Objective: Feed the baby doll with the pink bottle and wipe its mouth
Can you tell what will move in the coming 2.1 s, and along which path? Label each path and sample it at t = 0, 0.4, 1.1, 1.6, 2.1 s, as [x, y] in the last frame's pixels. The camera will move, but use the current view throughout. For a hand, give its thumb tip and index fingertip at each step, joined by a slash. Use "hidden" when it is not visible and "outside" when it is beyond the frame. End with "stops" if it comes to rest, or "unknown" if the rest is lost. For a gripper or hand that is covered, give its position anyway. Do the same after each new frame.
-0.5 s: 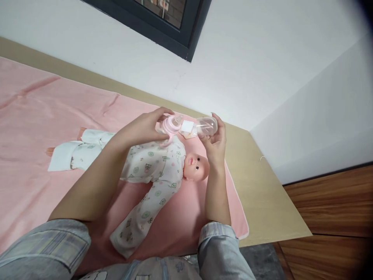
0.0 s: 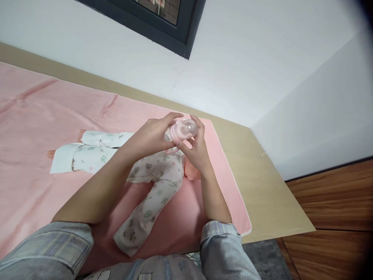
pink baby bottle: [177, 133] [186, 133] [205, 141] stops
clear bottle cap: [189, 128] [199, 125] [212, 135] stops
left hand: [177, 142]/[184, 119] [184, 146]/[190, 121] [157, 272]/[172, 271] outside outside
right hand: [175, 140]/[192, 113] [184, 134]/[209, 111] [205, 139]/[219, 129] [216, 137]/[227, 132] [217, 164]/[225, 153]

